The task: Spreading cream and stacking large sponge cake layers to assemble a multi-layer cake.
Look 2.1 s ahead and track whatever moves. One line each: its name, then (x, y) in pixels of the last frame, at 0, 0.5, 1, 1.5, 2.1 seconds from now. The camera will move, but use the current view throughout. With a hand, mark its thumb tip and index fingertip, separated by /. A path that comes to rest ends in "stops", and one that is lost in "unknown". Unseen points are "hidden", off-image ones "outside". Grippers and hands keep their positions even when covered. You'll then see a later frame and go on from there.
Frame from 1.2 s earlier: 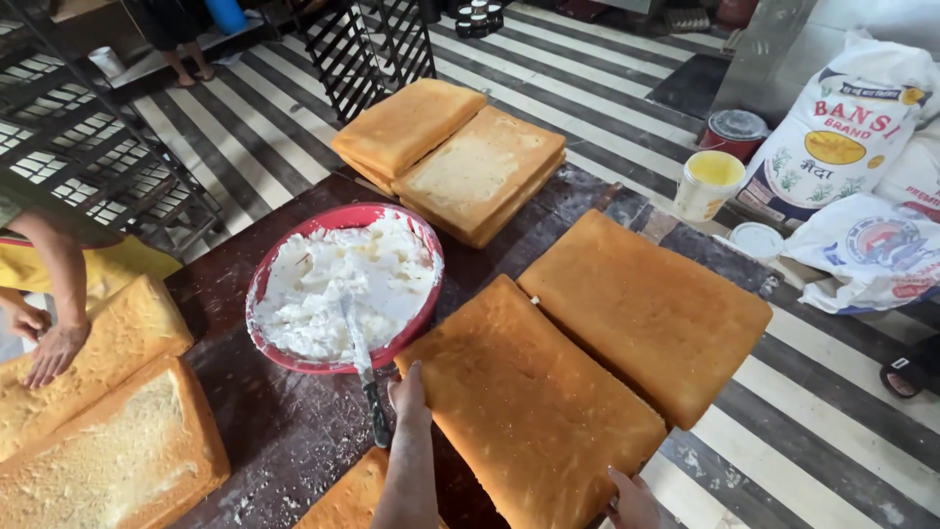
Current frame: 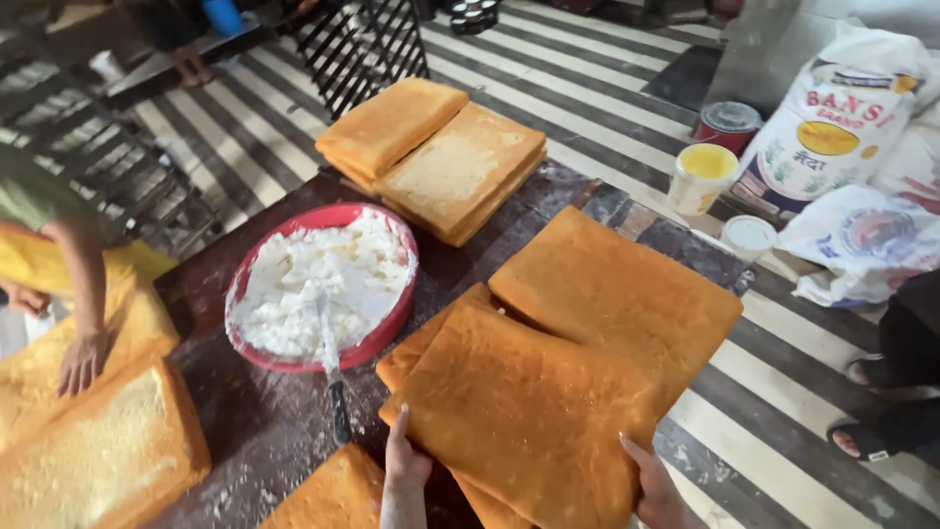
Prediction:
large golden-brown sponge cake layer: (526, 414) (550, 434) (521, 502) outside outside
left hand: (401, 407)/(415, 395) (433, 413)/(422, 391) outside outside outside
right hand: (622, 436)/(609, 425) (637, 438)/(634, 418) (643, 396)/(636, 390) outside/(360, 528) outside/(394, 505)

